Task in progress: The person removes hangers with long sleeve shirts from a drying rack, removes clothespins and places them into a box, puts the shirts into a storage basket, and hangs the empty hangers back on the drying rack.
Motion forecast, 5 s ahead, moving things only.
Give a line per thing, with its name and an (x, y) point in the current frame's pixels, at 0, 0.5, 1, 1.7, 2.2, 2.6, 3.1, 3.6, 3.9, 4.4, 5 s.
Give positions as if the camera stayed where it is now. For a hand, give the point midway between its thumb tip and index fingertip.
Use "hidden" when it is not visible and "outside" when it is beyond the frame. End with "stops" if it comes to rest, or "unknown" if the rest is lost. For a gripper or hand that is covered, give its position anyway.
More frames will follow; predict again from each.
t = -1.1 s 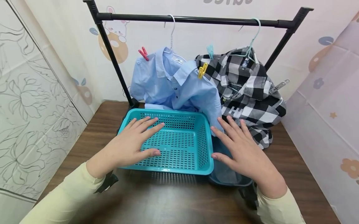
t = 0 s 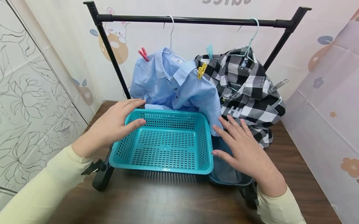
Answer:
left hand: (150, 111) (142, 94) (129, 75) (115, 61) (116, 58) (122, 59) (122, 64) (124, 69) (124, 70) stops

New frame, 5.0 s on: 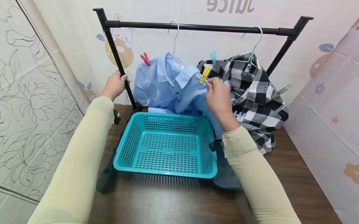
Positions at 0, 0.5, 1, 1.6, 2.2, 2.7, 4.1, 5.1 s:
light blue shirt: (178, 91) (181, 87) (185, 82) (189, 81) (188, 89) (185, 99) (178, 113) (178, 114)
white wire hanger: (174, 53) (178, 46) (185, 37) (199, 31) (199, 49) (196, 65) (189, 92) (187, 94)
yellow clothespin: (205, 75) (213, 67) (225, 59) (244, 59) (242, 76) (238, 91) (229, 113) (228, 114)
red clothespin: (145, 59) (146, 51) (144, 42) (146, 32) (145, 49) (144, 65) (139, 92) (138, 94)
left hand: (131, 75) (131, 75) (131, 76) (132, 76) (131, 77) (132, 79) (133, 82) (124, 83)
right hand: (214, 81) (223, 74) (235, 66) (251, 67) (249, 86) (246, 100) (236, 122) (235, 122)

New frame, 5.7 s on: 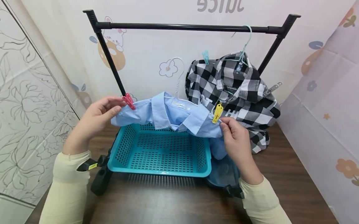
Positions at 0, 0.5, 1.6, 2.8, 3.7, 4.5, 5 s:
light blue shirt: (170, 116) (170, 119) (169, 118) (171, 123) (172, 122) (172, 116) (171, 114)
white wire hanger: (176, 96) (172, 101) (171, 100) (177, 108) (177, 106) (168, 94) (165, 92)
yellow clothespin: (218, 113) (215, 115) (215, 116) (218, 126) (221, 127) (229, 126) (236, 127)
red clothespin: (129, 101) (127, 109) (123, 105) (128, 107) (129, 107) (121, 104) (120, 103)
left hand: (126, 104) (129, 114) (126, 112) (131, 113) (131, 113) (125, 110) (124, 109)
right hand: (226, 122) (224, 123) (224, 123) (223, 122) (229, 123) (238, 121) (243, 124)

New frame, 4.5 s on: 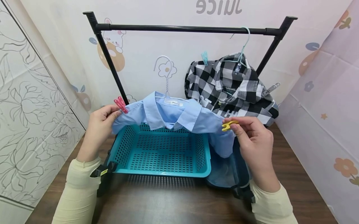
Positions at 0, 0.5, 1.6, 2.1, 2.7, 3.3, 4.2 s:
light blue shirt: (172, 117) (171, 114) (171, 114) (171, 115) (171, 116) (171, 116) (182, 109)
yellow clothespin: (228, 126) (235, 127) (234, 146) (223, 179) (223, 179) (223, 179) hidden
right hand: (237, 122) (242, 124) (244, 134) (243, 134) (236, 133) (210, 134) (147, 126)

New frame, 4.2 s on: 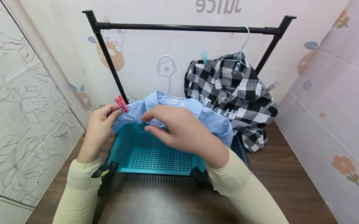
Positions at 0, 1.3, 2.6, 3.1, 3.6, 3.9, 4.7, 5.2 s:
light blue shirt: (182, 108) (184, 116) (181, 116) (181, 116) (182, 116) (182, 116) (190, 116) (155, 113)
red clothespin: (122, 104) (122, 103) (121, 100) (121, 98) (121, 98) (120, 93) (135, 99) (162, 111)
right hand: (148, 125) (124, 106) (124, 103) (123, 101) (122, 100) (119, 95) (133, 101) (161, 113)

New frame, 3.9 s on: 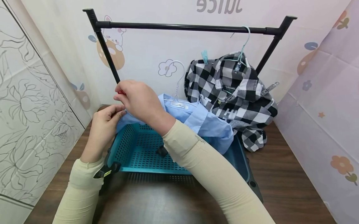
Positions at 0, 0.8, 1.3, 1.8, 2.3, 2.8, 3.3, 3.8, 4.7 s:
light blue shirt: (182, 116) (190, 116) (155, 113) (173, 115) (172, 116) (173, 116) (172, 115) (172, 115) (175, 120)
red clothespin: (121, 93) (136, 98) (163, 110) (190, 121) (215, 129) (228, 136) (233, 147) (225, 167) (225, 167)
right hand: (120, 94) (134, 100) (162, 113) (191, 123) (217, 130) (232, 137) (235, 149) (242, 151) (234, 128)

